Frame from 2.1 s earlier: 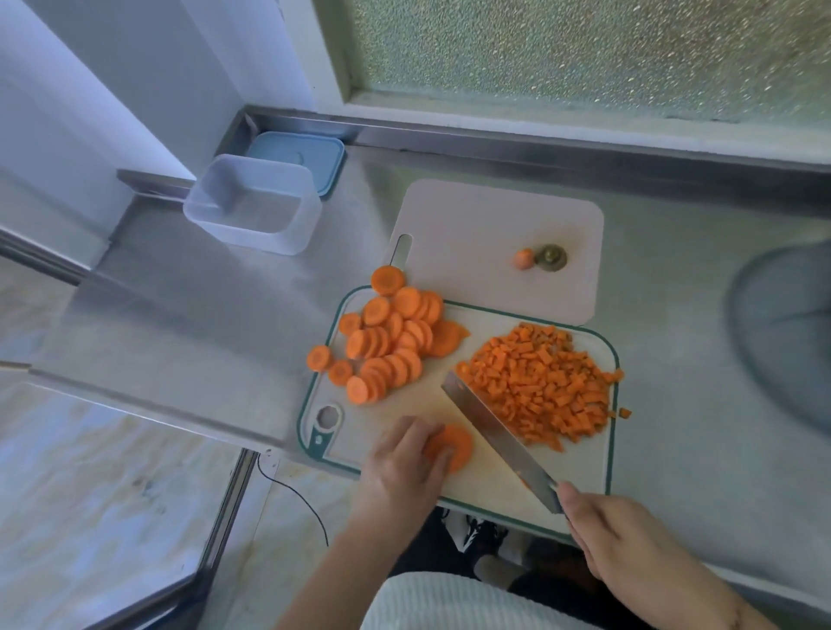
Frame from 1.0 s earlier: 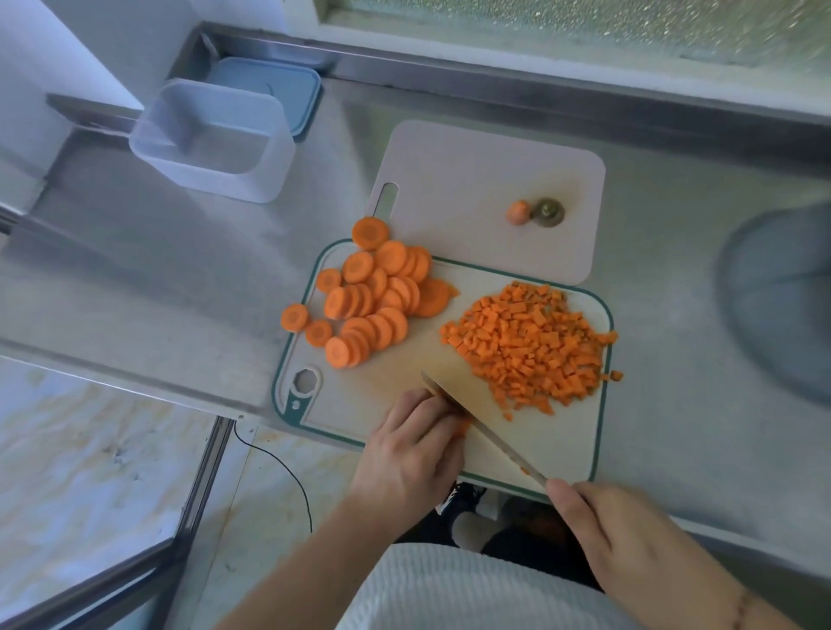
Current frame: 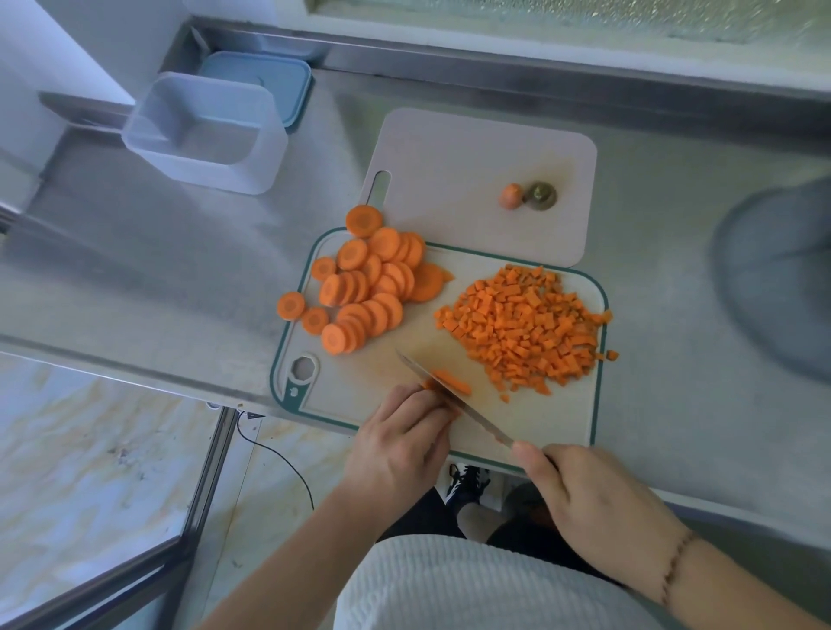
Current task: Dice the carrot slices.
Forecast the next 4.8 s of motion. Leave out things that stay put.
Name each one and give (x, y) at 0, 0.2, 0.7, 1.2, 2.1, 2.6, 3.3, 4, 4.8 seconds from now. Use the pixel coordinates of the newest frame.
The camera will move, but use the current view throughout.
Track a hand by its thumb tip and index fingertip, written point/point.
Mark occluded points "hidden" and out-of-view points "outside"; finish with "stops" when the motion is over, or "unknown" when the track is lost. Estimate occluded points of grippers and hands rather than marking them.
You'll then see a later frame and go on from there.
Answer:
cleaver with black handle: (467, 409) (480, 431) (474, 434) (457, 430) (450, 426) (464, 417) (500, 445) (587, 474) (536, 442)
round carrot slice: (444, 392) (442, 390) (444, 395) (446, 397) (445, 397) (437, 394) (463, 395) (444, 391) (455, 395)
left hand: (441, 411)/(447, 408) (440, 412)/(443, 411) (432, 415)/(434, 416) (417, 414)/(425, 416) (416, 406)/(422, 411) (407, 410)/(416, 418) (457, 385)/(460, 389) (440, 398)/(453, 354) (458, 419)/(440, 354)
right hand: (523, 441)/(551, 502) (542, 471)/(542, 543) (539, 474)/(577, 534) (516, 467)/(550, 534) (507, 462)/(535, 536) (528, 442)/(555, 501) (547, 484)/(603, 490) (664, 518)/(658, 541) (603, 507)/(582, 532)

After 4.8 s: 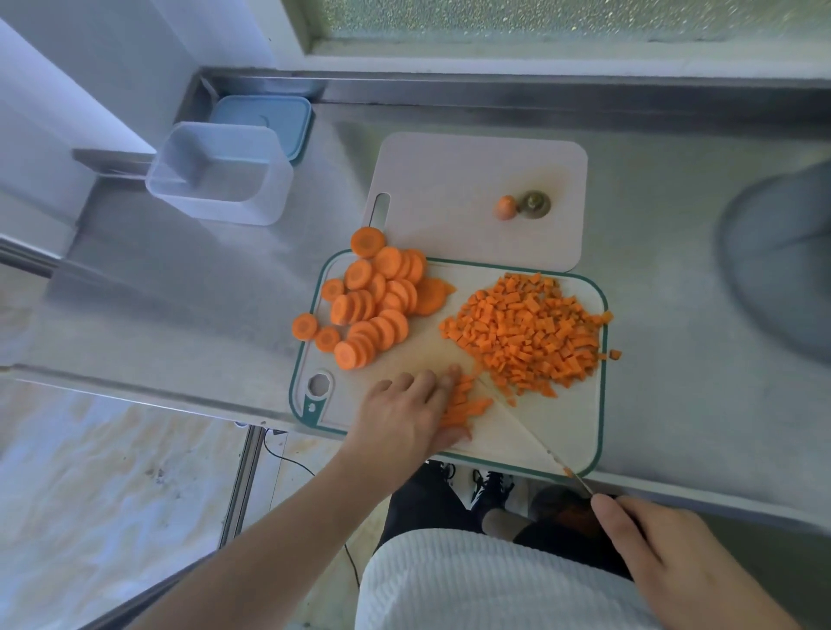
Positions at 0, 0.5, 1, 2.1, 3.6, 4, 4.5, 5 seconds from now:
cleaver with black handle: (541, 444) (512, 430) (510, 414) (508, 411) (494, 423) (507, 432) (495, 426) (492, 425)
round carrot slice: (462, 403) (458, 405) (465, 400) (475, 397) (468, 397) (461, 385) stops
left hand: (466, 426)/(446, 364) (466, 428)/(435, 378) (481, 424)/(442, 388) (481, 412)/(473, 406) (474, 408)/(472, 413) (466, 414)/(464, 413) (462, 416)/(463, 414) (458, 419)/(459, 415)
right hand: (606, 503)/(591, 530) (561, 477)/(570, 529) (567, 456)/(595, 515) (566, 448)/(593, 510) (546, 462)/(559, 502) (581, 468)/(589, 524) (557, 455)/(582, 513) (556, 449)/(586, 517)

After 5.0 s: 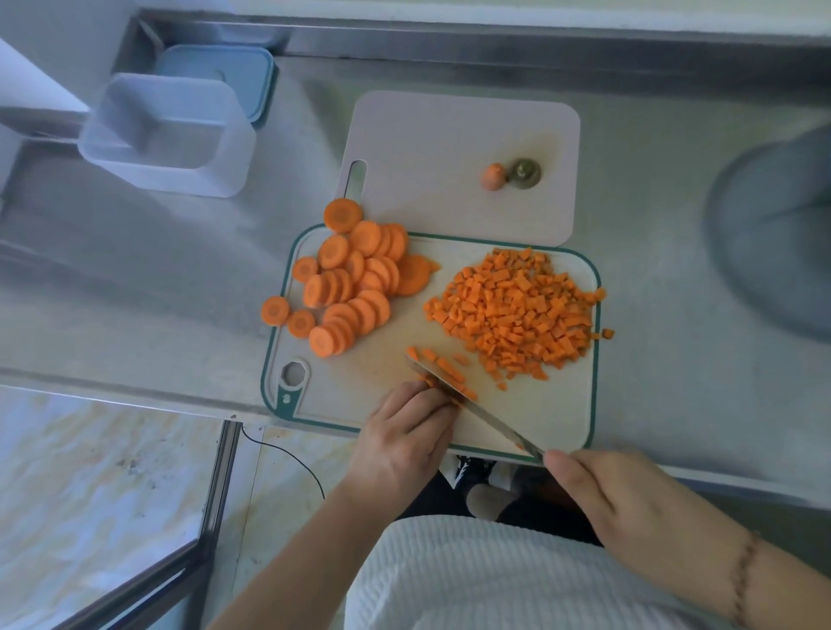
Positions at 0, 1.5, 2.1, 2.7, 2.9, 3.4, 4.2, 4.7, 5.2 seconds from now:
cleaver with black handle: (484, 414) (461, 423) (464, 406) (474, 362) (479, 331) (485, 323) (524, 346) (519, 350) (519, 355)
round carrot slice: (448, 373) (448, 377) (451, 373) (489, 352) (475, 353) (475, 353) hidden hidden hidden
left hand: (446, 406)/(447, 402) (434, 420)/(435, 417) (375, 417)/(396, 415) (334, 379)/(362, 384) (399, 398)/(423, 395) (471, 352)/(480, 336) (501, 313)/(459, 317) (496, 275)/(491, 282) (482, 284)/(468, 286)
right hand: (555, 441)/(583, 507) (525, 462)/(561, 518) (518, 441)/(566, 495) (527, 387)/(570, 445) (534, 398)/(569, 432) (546, 384)/(565, 423) (559, 376)/(609, 400) (562, 386)/(614, 407) (579, 395)/(629, 415)

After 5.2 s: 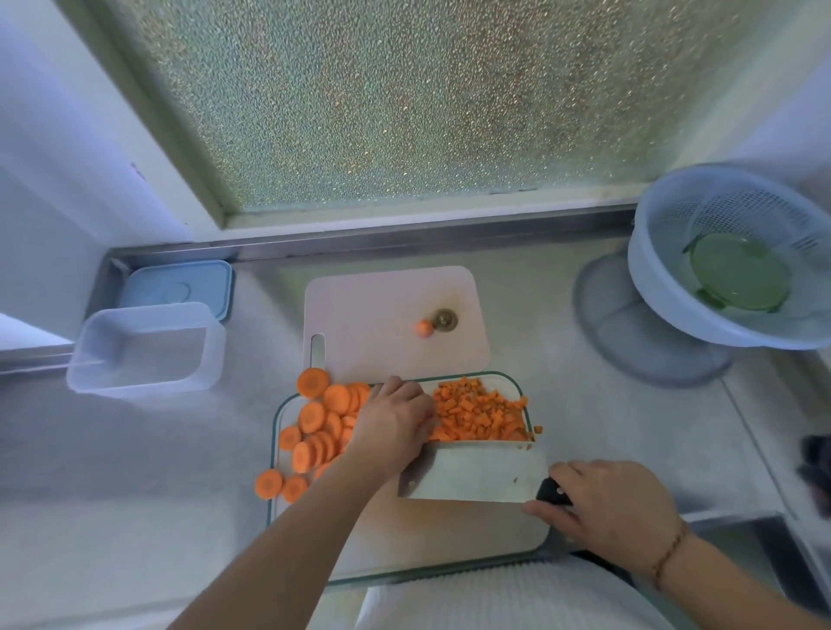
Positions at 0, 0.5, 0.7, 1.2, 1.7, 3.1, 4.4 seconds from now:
cleaver with black handle: (479, 472) (487, 475) (480, 474) (475, 479) (495, 477) (464, 499) (450, 521)
round carrot slice: (385, 416) (386, 417) (387, 419) (386, 420) (389, 423) (428, 520) (426, 521)
left hand: (437, 418)/(427, 419) (388, 429)/(396, 396) (387, 436)/(403, 393) (387, 437)/(390, 402) (366, 416)/(374, 402) (444, 539)/(435, 521) (434, 533)/(430, 533)
right hand: (528, 496)/(567, 496) (536, 505)/(574, 509) (530, 503)/(565, 508) (522, 506)/(559, 518) (548, 537)/(574, 540) (516, 515)/(562, 530) (497, 531)/(540, 558)

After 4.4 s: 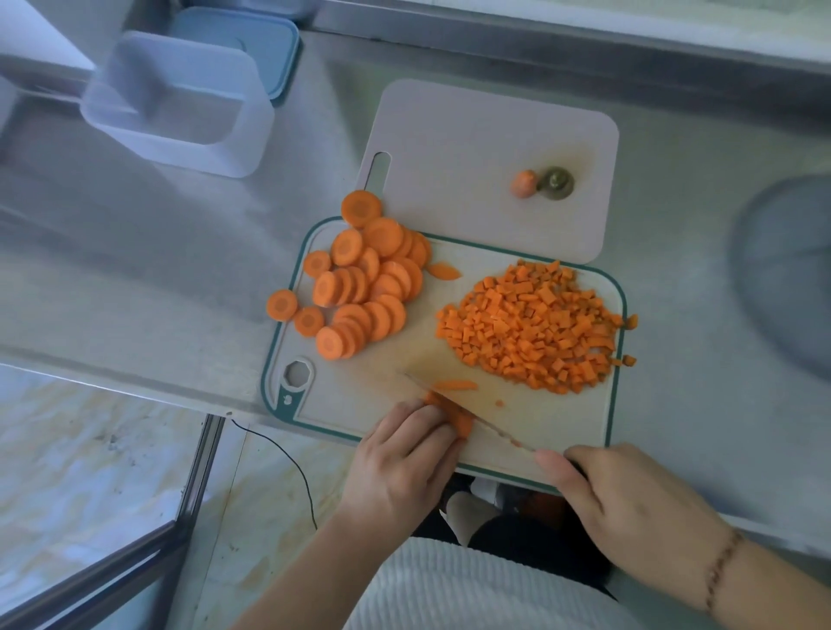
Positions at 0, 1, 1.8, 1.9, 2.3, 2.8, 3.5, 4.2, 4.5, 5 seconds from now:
cleaver with black handle: (482, 421) (457, 432) (466, 446) (469, 447) (442, 437) (474, 463) (504, 484) (628, 454) (632, 449) (639, 449)
round carrot slice: (451, 410) (442, 405) (446, 414) (446, 413) (446, 414) (447, 405) (452, 415) (463, 412) (467, 415) (468, 416)
left hand: (454, 426)/(449, 425) (443, 433)/(448, 429) (426, 436)/(438, 439) (429, 435)/(440, 439) (429, 436)/(443, 441) (291, 401)/(317, 394) (439, 398)/(430, 404) (451, 404)/(454, 396) (455, 406)/(461, 396) (458, 407)/(463, 403)
right hand: (545, 456)/(584, 506) (507, 465)/(545, 506) (537, 486)/(586, 550) (538, 493)/(585, 549) (497, 468)/(535, 512) (535, 502)/(598, 515) (571, 536)/(631, 531) (725, 534)/(730, 543) (723, 526)/(729, 547) (732, 525)/(751, 560)

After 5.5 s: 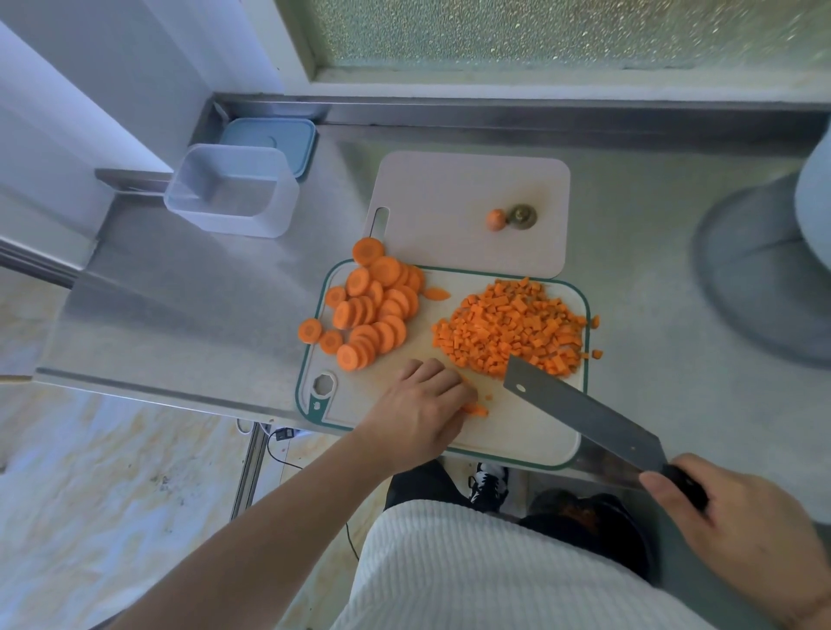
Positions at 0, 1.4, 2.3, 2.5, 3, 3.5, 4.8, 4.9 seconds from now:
cleaver with black handle: (592, 418) (507, 413) (495, 403) (480, 404) (491, 397) (481, 402) (480, 411) (484, 417)
round carrot slice: (471, 408) (458, 402) (457, 405) (457, 409) (466, 398) stops
left hand: (463, 411)/(468, 399) (465, 413)/(458, 393) (466, 413)/(454, 388) (463, 414)/(451, 392) (477, 416)/(468, 406) (467, 405)/(470, 403) (459, 411)/(459, 408) (460, 413)/(460, 411)
right hand: (654, 456)/(681, 496) (561, 460)/(576, 492) (548, 436)/(582, 479) (532, 436)/(567, 479) (547, 423)/(585, 468) (527, 426)/(556, 462) (527, 435)/(562, 479) (531, 441)/(567, 485)

